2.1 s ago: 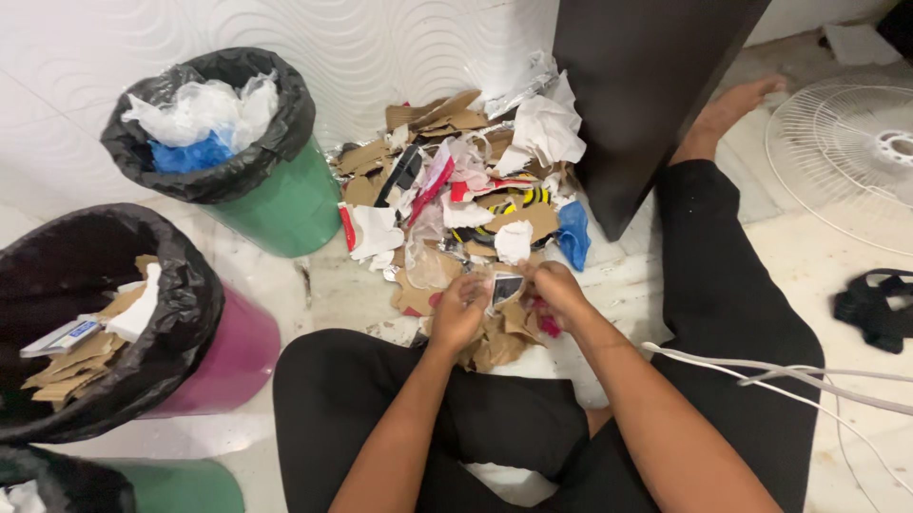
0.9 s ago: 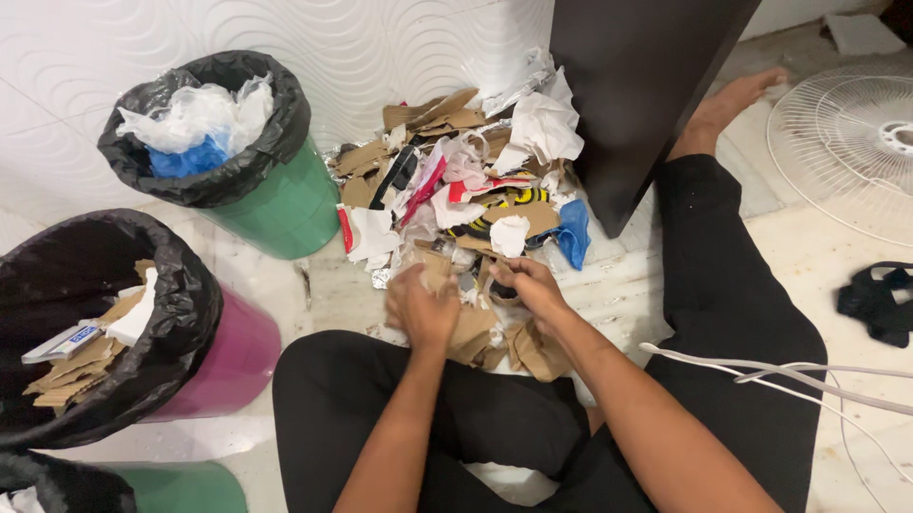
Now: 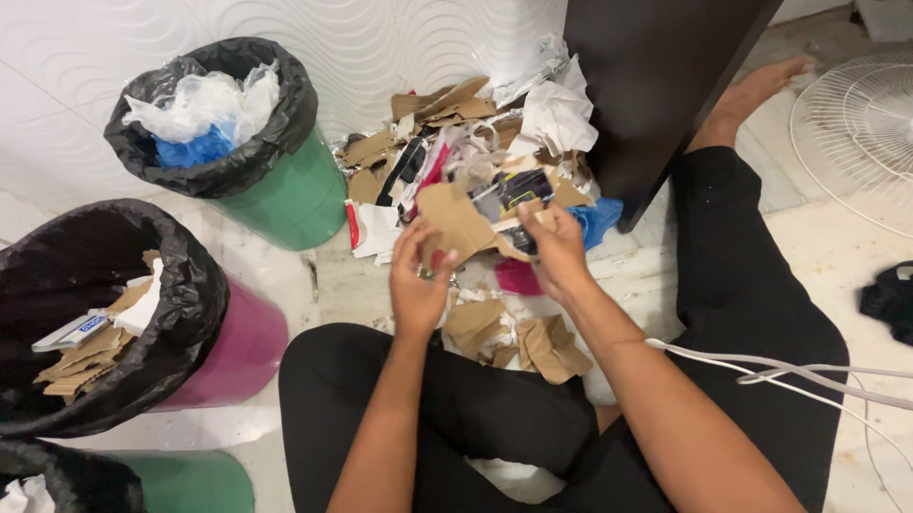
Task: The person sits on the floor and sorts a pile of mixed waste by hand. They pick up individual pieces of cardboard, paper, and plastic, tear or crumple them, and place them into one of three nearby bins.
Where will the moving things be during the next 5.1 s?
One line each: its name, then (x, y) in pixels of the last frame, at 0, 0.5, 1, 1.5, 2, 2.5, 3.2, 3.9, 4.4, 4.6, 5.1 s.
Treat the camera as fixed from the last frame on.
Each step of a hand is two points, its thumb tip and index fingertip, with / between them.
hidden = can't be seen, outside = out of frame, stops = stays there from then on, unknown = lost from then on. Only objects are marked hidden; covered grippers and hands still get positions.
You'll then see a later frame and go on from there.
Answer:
black printed cardboard packaging: (516, 202) (538, 282) (495, 284) (536, 227) (516, 273) (511, 203) (522, 278) (511, 268) (490, 279) stops
long torn brown cardboard piece: hidden hidden hidden hidden hidden hidden (503, 221) (503, 221) (530, 220) (542, 214) (495, 248)
bunch of brown cardboard scraps: (456, 221) (434, 283) (447, 256) (397, 238) stops
crumpled brown cardboard scraps: (551, 349) (551, 349) (492, 328) (471, 293) (494, 323) (498, 249) (516, 311) stops
bright pink plastic scrap: (518, 276) (524, 282) (529, 288) stops
left hand: (454, 255)/(437, 232) (473, 359)/(427, 304) (488, 323)/(478, 294) (402, 288)/(344, 263) (462, 346)/(437, 299) (467, 262)/(447, 223) (488, 275)/(475, 260) (499, 281)/(489, 266) (484, 254)/(481, 234) (491, 262)/(481, 238) (444, 249)/(482, 229)
right hand: (523, 207)/(521, 205) (566, 270)/(564, 282) (506, 270)/(489, 281) (560, 221)/(550, 225) (530, 274)/(526, 284) (529, 224)/(525, 220) (530, 226)/(535, 207) (516, 277)/(528, 244) (541, 232)/(546, 216) (551, 217)/(553, 200) (523, 233)/(523, 223)

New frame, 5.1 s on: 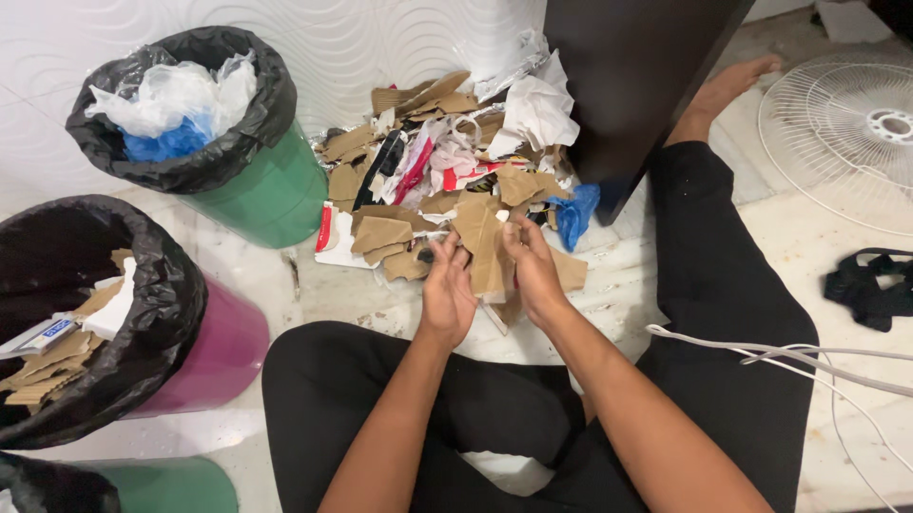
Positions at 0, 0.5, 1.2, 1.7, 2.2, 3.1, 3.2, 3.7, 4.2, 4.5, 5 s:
long torn brown cardboard piece: (482, 242) (423, 245) (33, 247) (80, 313) stops
flat rectangular brown cardboard piece: (566, 271) (566, 271) (566, 271) (566, 271) (566, 271) (566, 271) (545, 270) (506, 252) (492, 269) stops
left hand: (431, 243)/(469, 223) (350, 241)/(391, 210) outside outside (90, 154)/(198, 120) (513, 246)/(513, 248) (512, 254)/(506, 250) (469, 269)/(490, 266) (482, 281)/(485, 267) (479, 281)/(482, 267) (440, 263)/(471, 255)
right hand: (510, 227)/(509, 217) (480, 212)/(456, 207) (21, 170)/(44, 185) outside/(3, 192) (241, 108)/(182, 127) (567, 249)/(586, 247) (565, 263)/(582, 264) (518, 265)/(521, 254) (522, 265)/(525, 251) (508, 269)/(507, 253) (510, 261)/(504, 247)

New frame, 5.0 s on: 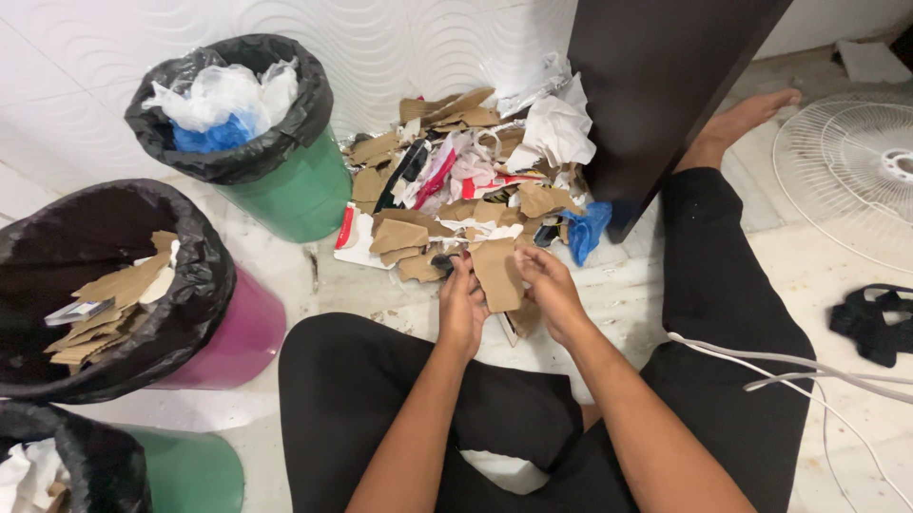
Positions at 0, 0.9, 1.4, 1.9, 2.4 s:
flat rectangular brown cardboard piece: (498, 274) (172, 238) outside outside outside
left hand: (453, 258)/(483, 253) (77, 269)/(111, 214) outside outside outside
right hand: (520, 261)/(515, 248) (230, 194)/(184, 197) outside outside (1, 274)/outside

